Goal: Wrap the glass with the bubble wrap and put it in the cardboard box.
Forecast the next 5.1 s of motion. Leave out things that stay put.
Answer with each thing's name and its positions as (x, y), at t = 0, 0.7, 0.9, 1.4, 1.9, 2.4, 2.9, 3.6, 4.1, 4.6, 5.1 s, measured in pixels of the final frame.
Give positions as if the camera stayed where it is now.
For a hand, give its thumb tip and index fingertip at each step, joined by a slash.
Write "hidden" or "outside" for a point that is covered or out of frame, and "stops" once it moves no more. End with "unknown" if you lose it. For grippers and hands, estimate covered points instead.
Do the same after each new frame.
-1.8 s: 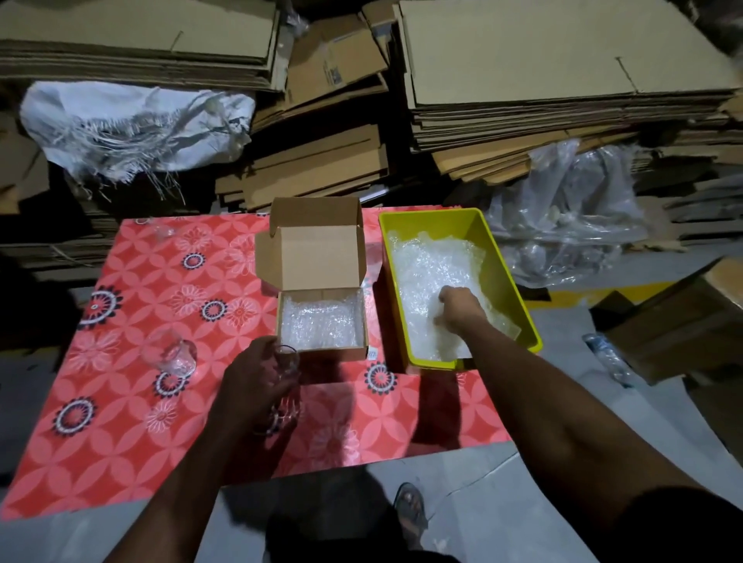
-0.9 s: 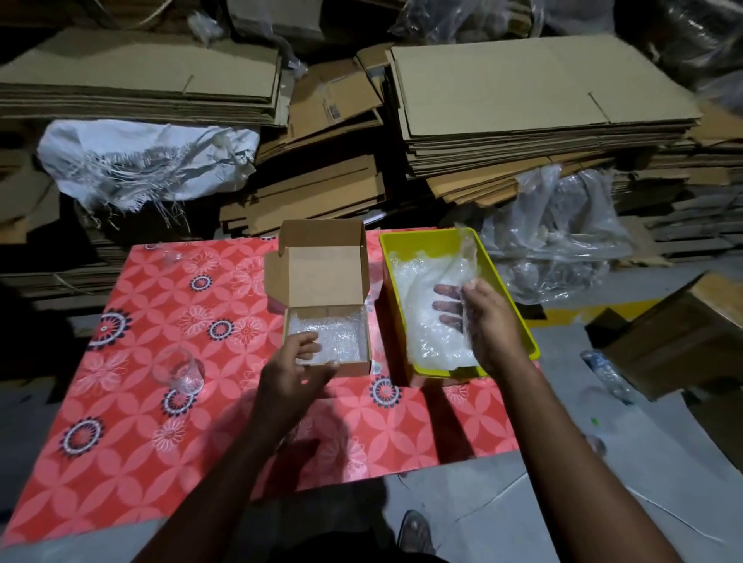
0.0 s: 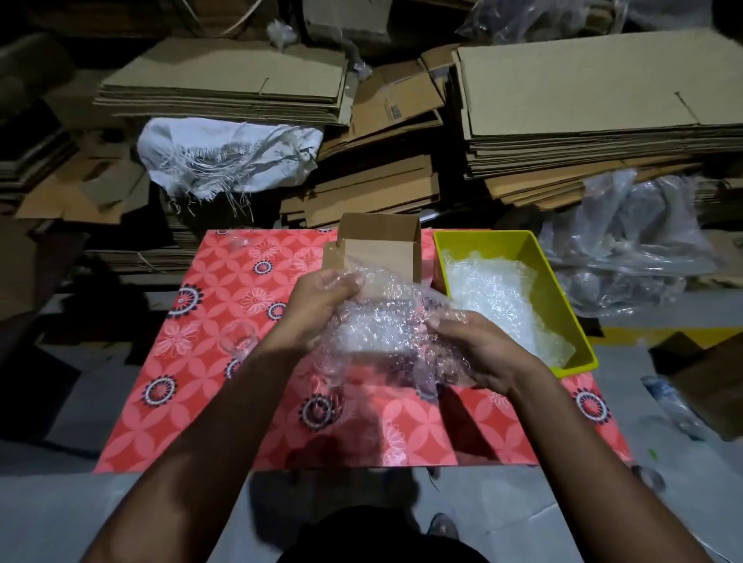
bubble wrap sheet: (383, 325) (397, 334) (399, 337) (391, 335) (394, 351) (399, 345) (402, 351) (398, 350) (369, 343) (350, 369) (342, 363)
left hand: (360, 280)/(361, 276) (331, 318)/(347, 311) (325, 305)/(344, 308) (340, 330)/(331, 288) (383, 346)/(381, 336) (365, 339)/(367, 329) (384, 349)/(381, 352) (364, 331)/(371, 343) (367, 351)/(361, 346) (324, 365)/(339, 364) (298, 399)/(285, 369)
right hand: (428, 322)/(415, 326) (452, 329)/(447, 320) (483, 301)/(449, 322) (440, 325)/(448, 294) (426, 310)/(423, 301) (420, 338)/(412, 325) (433, 328)/(420, 326) (429, 331)/(410, 343) (375, 354)/(388, 330) (353, 368)/(348, 361) (344, 371)/(347, 348)

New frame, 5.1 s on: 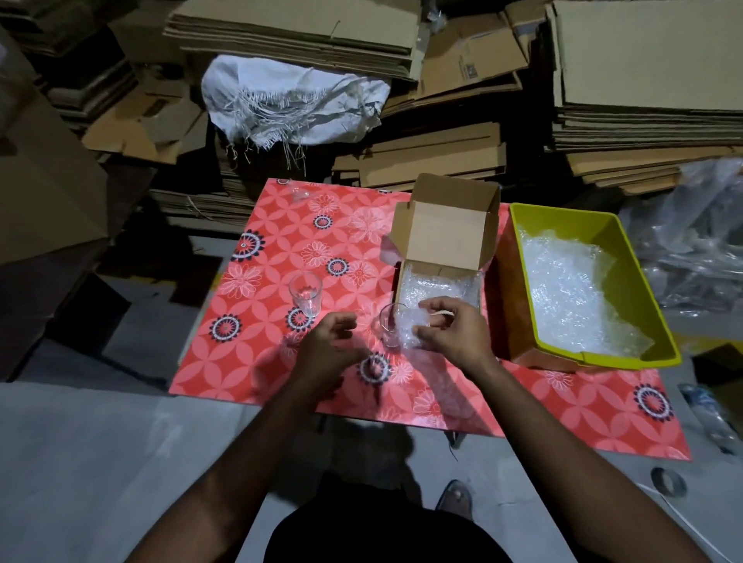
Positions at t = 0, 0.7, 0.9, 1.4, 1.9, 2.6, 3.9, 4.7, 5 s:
bubble wrap sheet: (413, 324) (391, 320) (387, 324) (396, 324) (399, 328) (397, 327) hidden hidden hidden
bubble wrap sheet: hidden hidden hidden hidden hidden hidden (576, 296) (509, 297) (468, 296)
left hand: (368, 352)/(356, 322) (395, 344)/(391, 308) (398, 346)/(394, 305) (395, 347)/(390, 308) (396, 346)/(392, 305) (398, 346)/(391, 305) (460, 307)/(467, 300) (495, 310)/(498, 293) (462, 324)/(450, 296)
right hand: (415, 332)/(420, 310) (397, 323)/(395, 310) (392, 317)/(401, 316) (406, 341)/(407, 326) (405, 346)/(411, 342) (424, 369)/(407, 347) (597, 296)/(613, 287) (512, 285)/(505, 276) (462, 298)/(463, 281)

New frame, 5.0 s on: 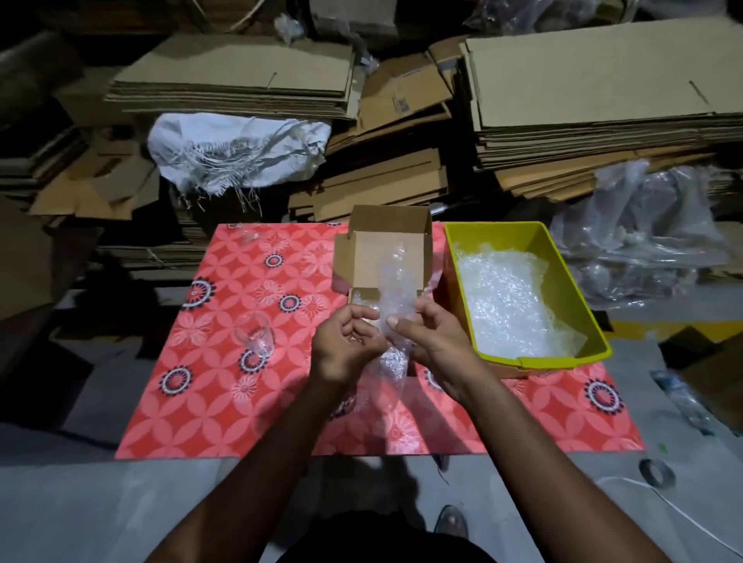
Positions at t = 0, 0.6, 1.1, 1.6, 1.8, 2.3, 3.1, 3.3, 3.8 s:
bubble wrap sheet: (395, 319) (396, 331) (392, 315) (374, 307) (392, 282) (401, 294) (391, 294) (394, 289) (382, 266)
left hand: (392, 347)/(378, 322) (377, 330)/(369, 333) (374, 291)/(376, 299) (359, 239)/(372, 244) (305, 244)/(332, 254) (350, 276)/(362, 270) (326, 283)/(339, 282) (318, 266)/(346, 263) (335, 293)/(327, 229)
right hand: (385, 322)/(392, 305) (406, 323)/(397, 320) (446, 315)/(455, 299) (397, 301)/(403, 299) (427, 267)/(429, 272) (443, 285)/(433, 273) (471, 284)/(445, 281) (474, 243)/(463, 263) (433, 284)/(440, 243)

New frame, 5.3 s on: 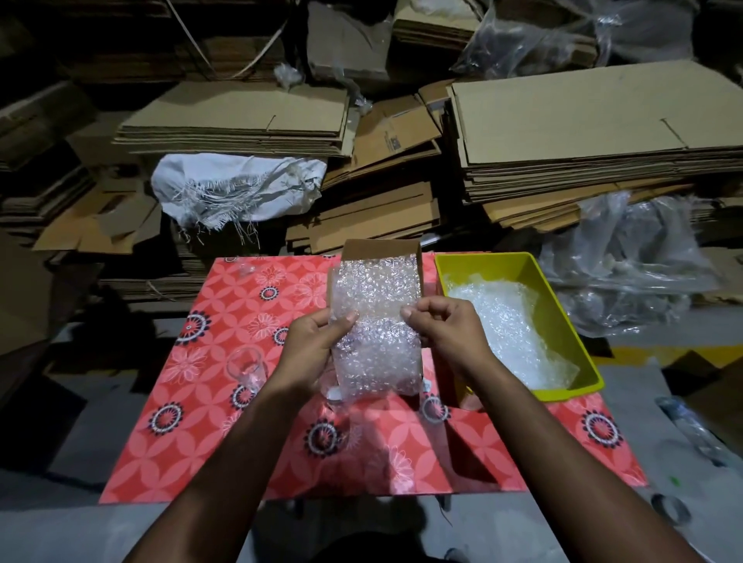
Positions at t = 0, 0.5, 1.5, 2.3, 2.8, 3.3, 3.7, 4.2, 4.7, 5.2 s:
bubble wrap sheet: (376, 325) (379, 319) (396, 328) (394, 325) (382, 329) (376, 329) (374, 340) (352, 349) (337, 374) (322, 386)
left hand: (355, 317)/(362, 318) (353, 315)/(366, 314) (372, 327)/(365, 299) (347, 325)/(361, 320) (349, 345)/(348, 311) (366, 331)/(365, 327) (357, 339)/(358, 328) (345, 358)/(337, 342) (332, 419)/(319, 368) (338, 406)/(331, 370)
right hand: (401, 314)/(407, 321) (402, 320)/(406, 325) (440, 312)/(424, 311) (427, 330)/(415, 323) (409, 329)/(417, 307) (384, 329)/(390, 314) (380, 336)/(372, 325) (355, 352)/(356, 331) (347, 374)/(340, 365) (332, 404)/(338, 397)

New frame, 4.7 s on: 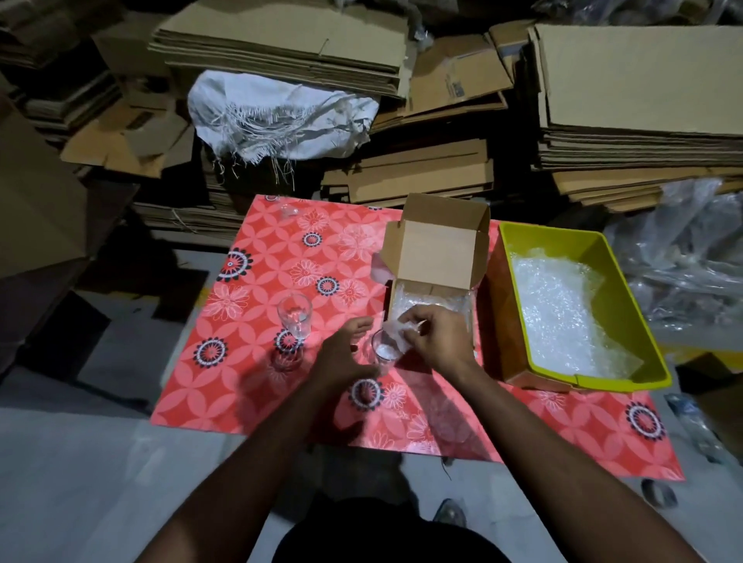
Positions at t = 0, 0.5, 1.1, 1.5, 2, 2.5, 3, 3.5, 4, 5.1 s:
clear drinking glass: (387, 347) (379, 346) (383, 342) (384, 344) (385, 346) (394, 344) (403, 342) (400, 342) (392, 337) (446, 312)
bubble wrap sheet: (399, 334) (381, 344) (384, 340) (383, 342) (387, 345) (395, 344) (403, 343) (402, 342) (391, 336) (445, 309)
left hand: (386, 377)/(373, 325) (390, 365)/(383, 329) (386, 369)/(387, 326) (382, 367)/(385, 327) (390, 371)/(384, 326) (468, 344)/(451, 306) (481, 347)/(469, 322) (420, 358)/(397, 318) (400, 353)/(379, 321) (407, 329)/(411, 310)
right hand: (405, 335)/(399, 325) (388, 363)/(390, 357) (379, 372)/(384, 355) (367, 359)/(393, 371) (405, 355)/(402, 345) (556, 326)/(561, 309) (568, 317)/(566, 307) (553, 330)/(547, 320) (508, 312)/(500, 304) (443, 340)/(455, 296)

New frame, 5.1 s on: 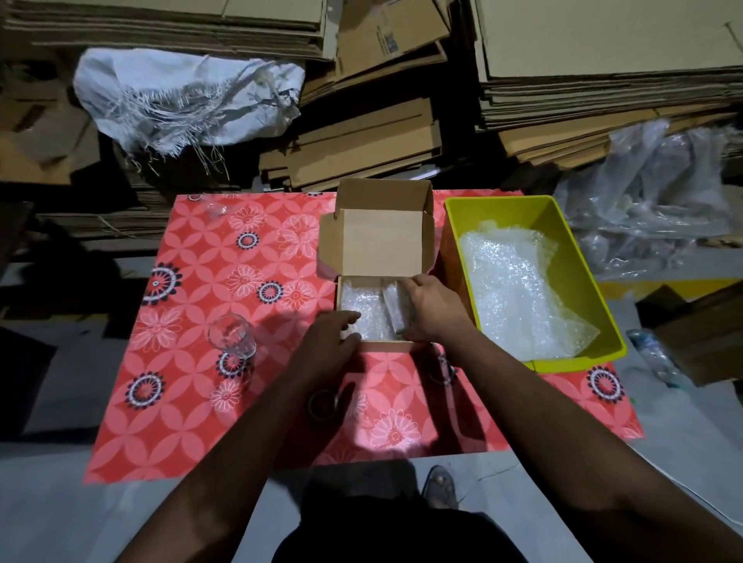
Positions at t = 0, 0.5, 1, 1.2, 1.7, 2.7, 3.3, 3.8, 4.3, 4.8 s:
bubble wrap sheet: hidden hidden (506, 285) (508, 289) (522, 304) (405, 307) (380, 310) (392, 326) (389, 328) (382, 272)
left hand: (356, 335)/(359, 312) (357, 363)/(361, 333) (375, 351)/(373, 325) (384, 347)/(381, 322) (438, 317)/(427, 297) (371, 300)/(367, 269) (336, 250)/(328, 218) (346, 284)/(354, 278) (311, 282)/(350, 255) (335, 217)/(317, 172)
right hand: (397, 339)/(405, 288) (403, 326)/(407, 287) (482, 312)/(507, 293) (505, 311)/(500, 307) (539, 257)/(542, 264) (419, 273)/(410, 276) (412, 276)/(403, 265) (436, 278)/(425, 276) (461, 287)/(426, 307) (400, 266)/(422, 237)

